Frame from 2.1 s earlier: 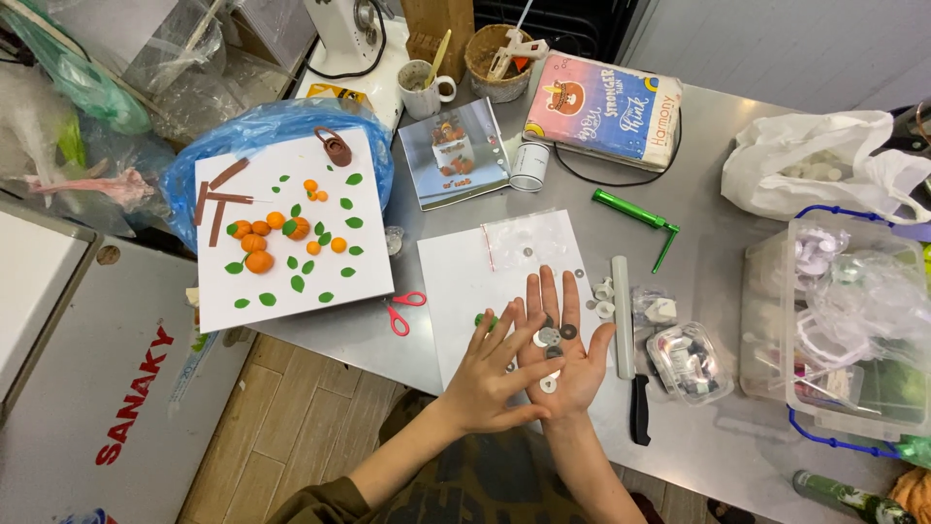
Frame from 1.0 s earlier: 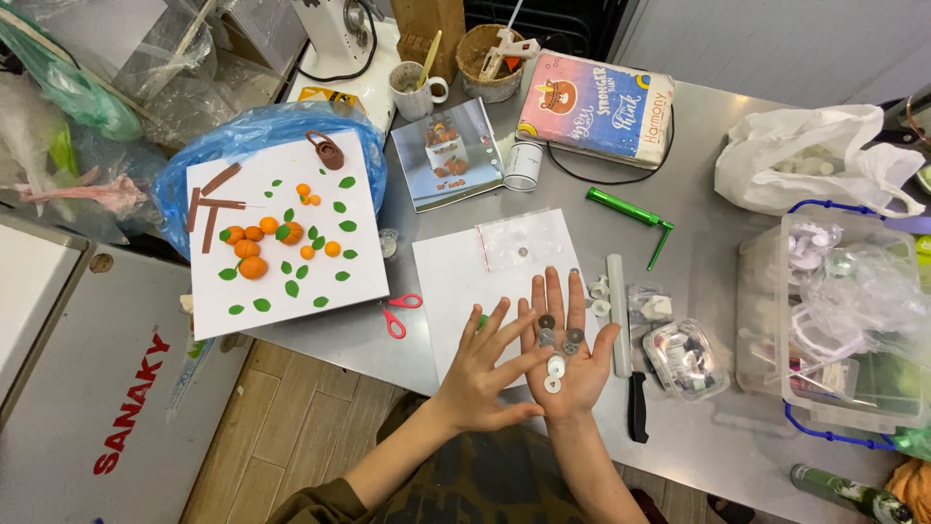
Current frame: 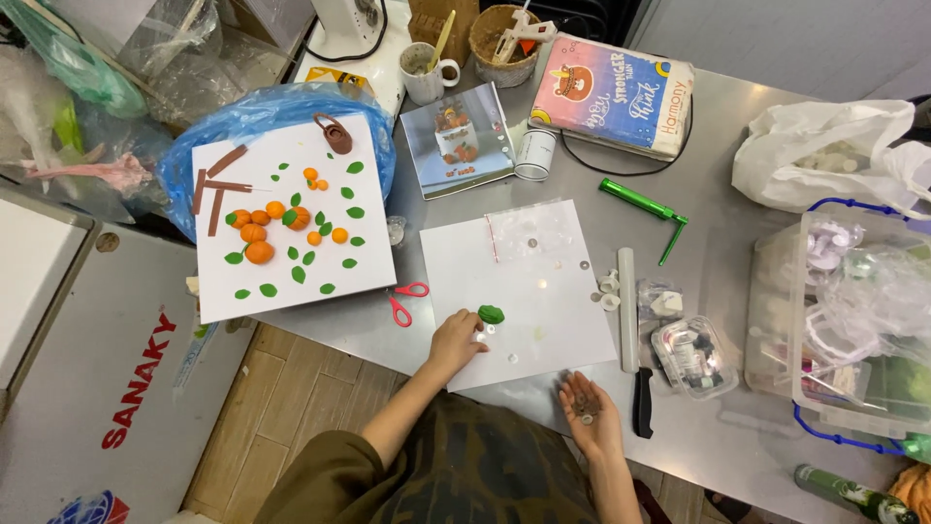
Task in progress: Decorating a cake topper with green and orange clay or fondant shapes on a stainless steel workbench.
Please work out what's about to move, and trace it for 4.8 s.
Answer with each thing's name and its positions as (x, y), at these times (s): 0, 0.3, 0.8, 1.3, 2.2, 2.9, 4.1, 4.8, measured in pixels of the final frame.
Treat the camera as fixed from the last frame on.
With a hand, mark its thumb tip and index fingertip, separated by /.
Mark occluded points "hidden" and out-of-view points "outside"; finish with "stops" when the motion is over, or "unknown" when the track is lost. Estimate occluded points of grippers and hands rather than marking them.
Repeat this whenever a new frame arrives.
bunch of small metal extruder discs: (585, 406) (588, 393) (559, 384) (556, 381) (562, 382) (560, 379) hidden hidden
left hand: (486, 351)/(478, 332) (488, 344)/(480, 331) (507, 350)/(499, 340) (530, 371)/(526, 359) (525, 283)/(518, 278) (579, 274)/(577, 256) (600, 356)/(598, 346) (503, 267)/(519, 249)
right hand: (595, 381)/(578, 374) (600, 364)/(580, 368) (572, 359)/(548, 357) (566, 353)/(542, 350) (574, 360)/(550, 356) (572, 357)/(549, 354) (608, 341)/(597, 337) (552, 249)/(557, 254)

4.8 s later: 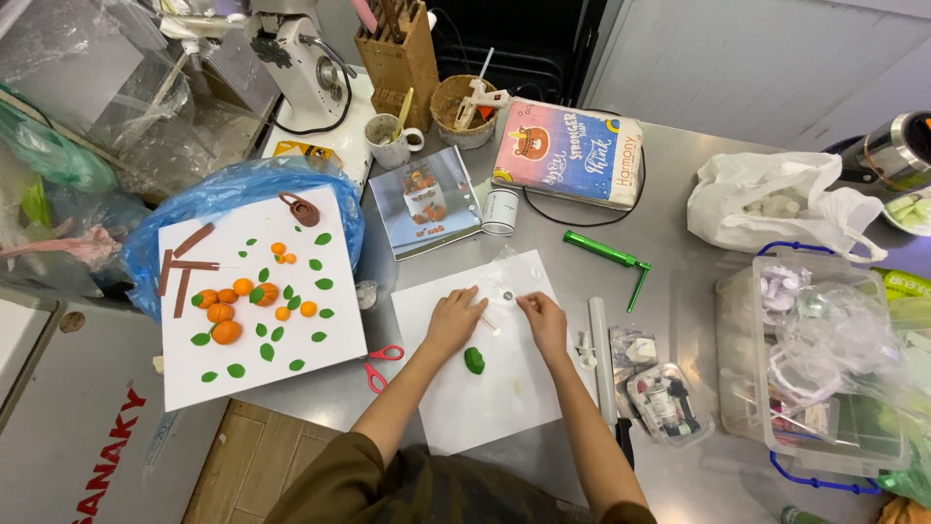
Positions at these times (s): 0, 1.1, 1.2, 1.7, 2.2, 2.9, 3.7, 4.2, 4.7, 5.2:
small clear zip bag: (502, 291) (494, 289) (496, 289) (477, 294) (503, 310) (501, 316) (505, 370) (508, 417) (501, 445) (524, 467)
bunch of small metal extruder discs: hidden hidden hidden (521, 339) (509, 347) hidden hidden (514, 445) (549, 444) (584, 442)
left hand: (471, 318)/(485, 300) (499, 327)/(497, 322) (496, 325)/(497, 320) (492, 320)/(495, 315) (490, 336)/(503, 324) (498, 343)/(513, 316) (485, 330)/(493, 314) (502, 400)/(513, 381) (495, 440)/(494, 426) (503, 482)/(503, 477)
right hand: (517, 299)/(523, 303) (533, 300)/(544, 302) (526, 300)/(540, 297) (516, 319)/(508, 323) (515, 328)/(504, 322) (531, 303)/(501, 303) (488, 305)/(489, 305) (528, 376)/(529, 365) (512, 424)/(515, 422) (543, 453)/(546, 458)

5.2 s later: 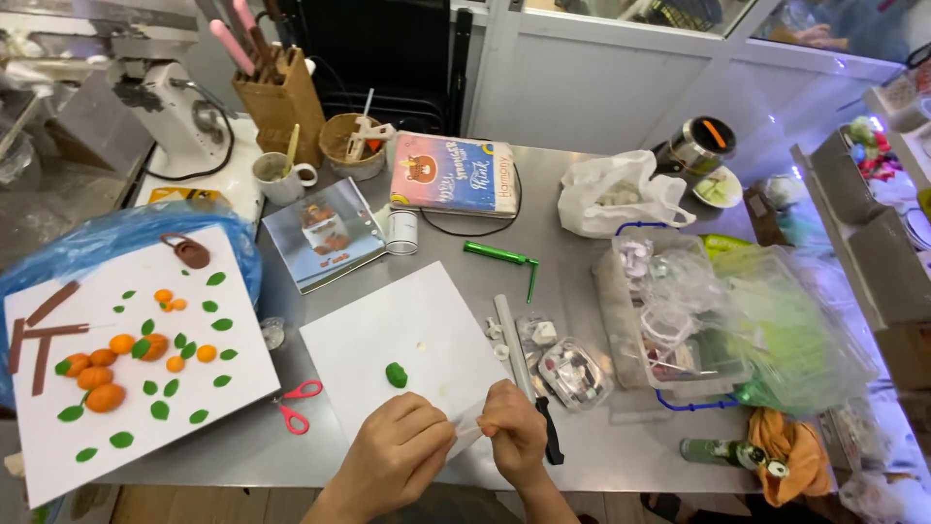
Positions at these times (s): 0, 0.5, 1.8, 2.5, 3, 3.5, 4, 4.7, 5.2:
small clear zip bag: (465, 432) (561, 375) (680, 322) stops
bunch of small metal extruder discs: (515, 406) (542, 398) hidden hidden hidden hidden hidden hidden hidden
green metal clay extruder with crank: (499, 253) (499, 253) (526, 239) (485, 332) (472, 339) (474, 361) (554, 332) (504, 381) (488, 376)
left hand: (447, 444)/(447, 438) (424, 428)/(418, 429) (418, 379)/(423, 366) (477, 368)/(481, 361) (444, 387)/(427, 378) (445, 406)/(419, 371) (309, 380)/(324, 378) (368, 407)/(380, 377) (371, 406)/(377, 378)
right hand: (480, 418)/(483, 420) (619, 360)/(620, 364) (513, 233)/(514, 231) (461, 330)/(471, 319) (475, 328)/(471, 322) (447, 353)/(456, 347) (513, 336)/(521, 329) (483, 391)/(483, 386) (469, 387)/(467, 383)

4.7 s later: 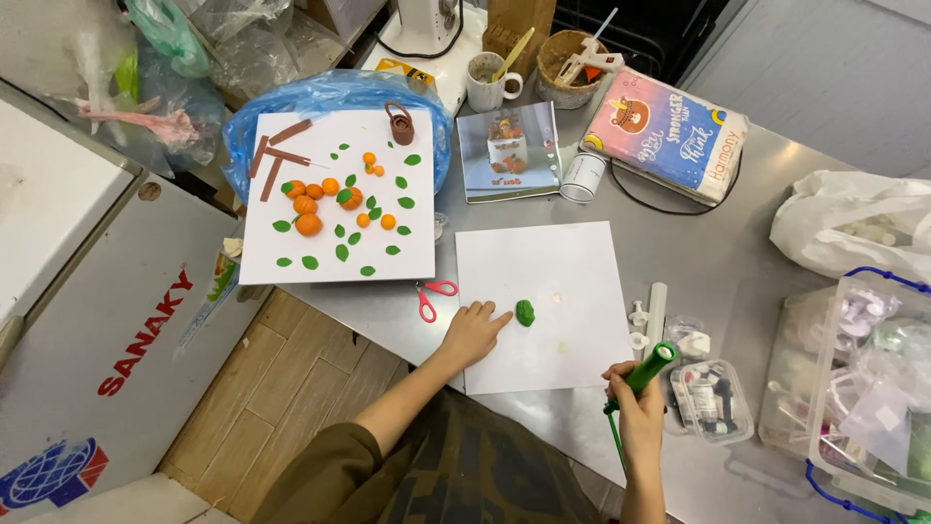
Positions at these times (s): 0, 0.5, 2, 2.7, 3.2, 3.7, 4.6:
green metal clay extruder with crank: (640, 378) (623, 365) (527, 361) (539, 414) (532, 376) (582, 330) (545, 352)
left hand: (489, 333)/(511, 312) (492, 334)/(507, 311) (558, 367)/(535, 370) (563, 452)/(534, 436) (515, 416)/(525, 398) (591, 344)/(582, 309) (575, 368)/(556, 359)
right hand: (614, 377)/(616, 372) (600, 365)/(600, 361) (527, 383)/(524, 376) (544, 402)/(534, 388) (575, 347)/(555, 360) (668, 338)/(648, 348) (609, 378)/(605, 338)

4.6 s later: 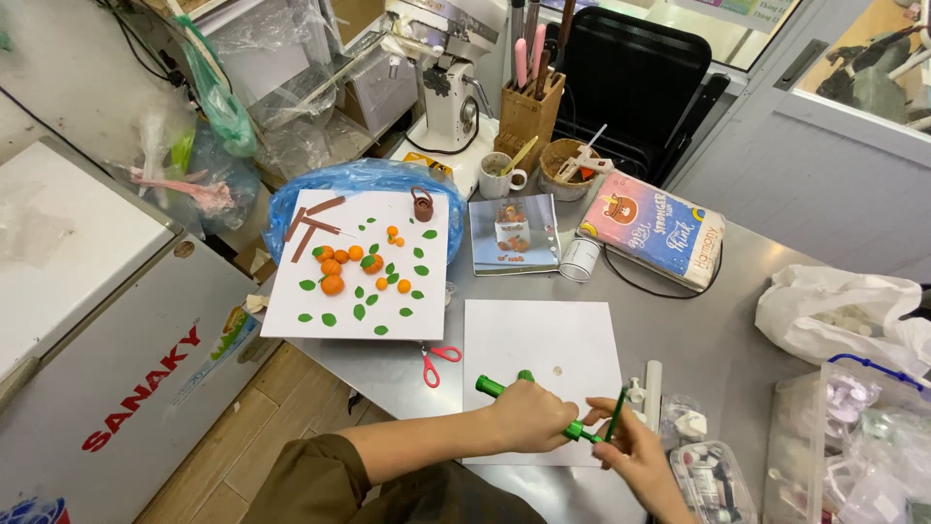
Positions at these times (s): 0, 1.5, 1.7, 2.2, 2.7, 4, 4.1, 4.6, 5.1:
green metal clay extruder with crank: (541, 412) (532, 405) (531, 382) (528, 381) (528, 373) (531, 392) (525, 379) (540, 397) (525, 367)
left hand: (570, 430)/(551, 421) (550, 422)/(540, 413) (556, 395)/(552, 384) (553, 394)/(539, 388) (552, 384)/(538, 378) (549, 401)/(540, 397) (541, 396)/(534, 387) (560, 416)/(545, 405) (561, 381)/(537, 378)
right hand: (602, 437)/(598, 400) (634, 444)/(584, 410) (596, 483)/(577, 447) (593, 468)/(565, 442) (607, 474)/(570, 434) (685, 433)/(598, 388) (633, 461)/(573, 418) (679, 419)/(602, 372) (612, 463)/(583, 426)

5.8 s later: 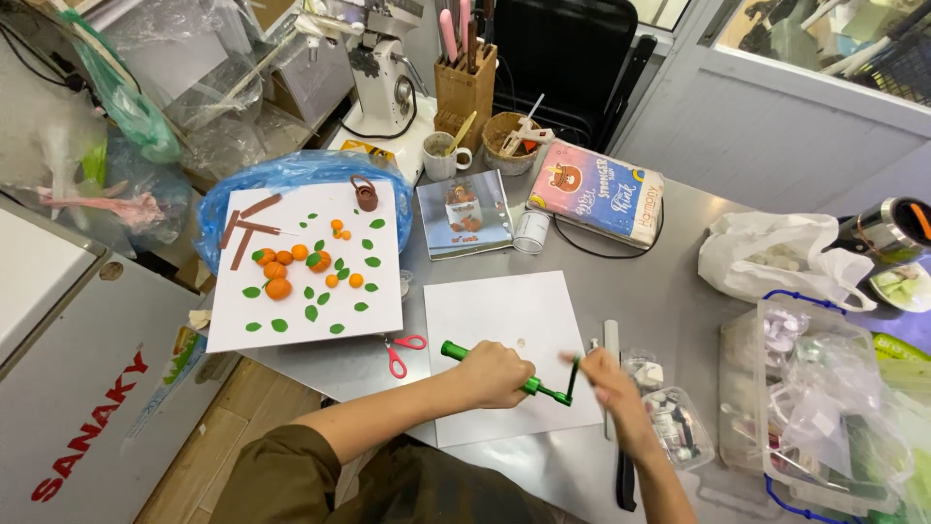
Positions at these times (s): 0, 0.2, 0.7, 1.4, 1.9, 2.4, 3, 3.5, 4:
green metal clay extruder with crank: (503, 373) (491, 356) (502, 372) (493, 364) (500, 378) (487, 374) (381, 314) (363, 301) (408, 290)
left hand: (529, 387)/(511, 381) (519, 364)/(503, 364) (521, 381)/(508, 373) (515, 376)/(500, 372) (520, 392)/(506, 386) (508, 383)/(497, 379) (412, 324)/(402, 321) (397, 317)/(384, 313) (442, 300)/(430, 298)
right hand: (597, 389)/(567, 358) (573, 408)/(553, 395) (615, 341)/(568, 344) (581, 408)/(572, 372) (594, 416)/(546, 387) (579, 396)/(536, 360) (432, 390)/(421, 350) (385, 375)/(393, 336) (464, 377)/(454, 332)

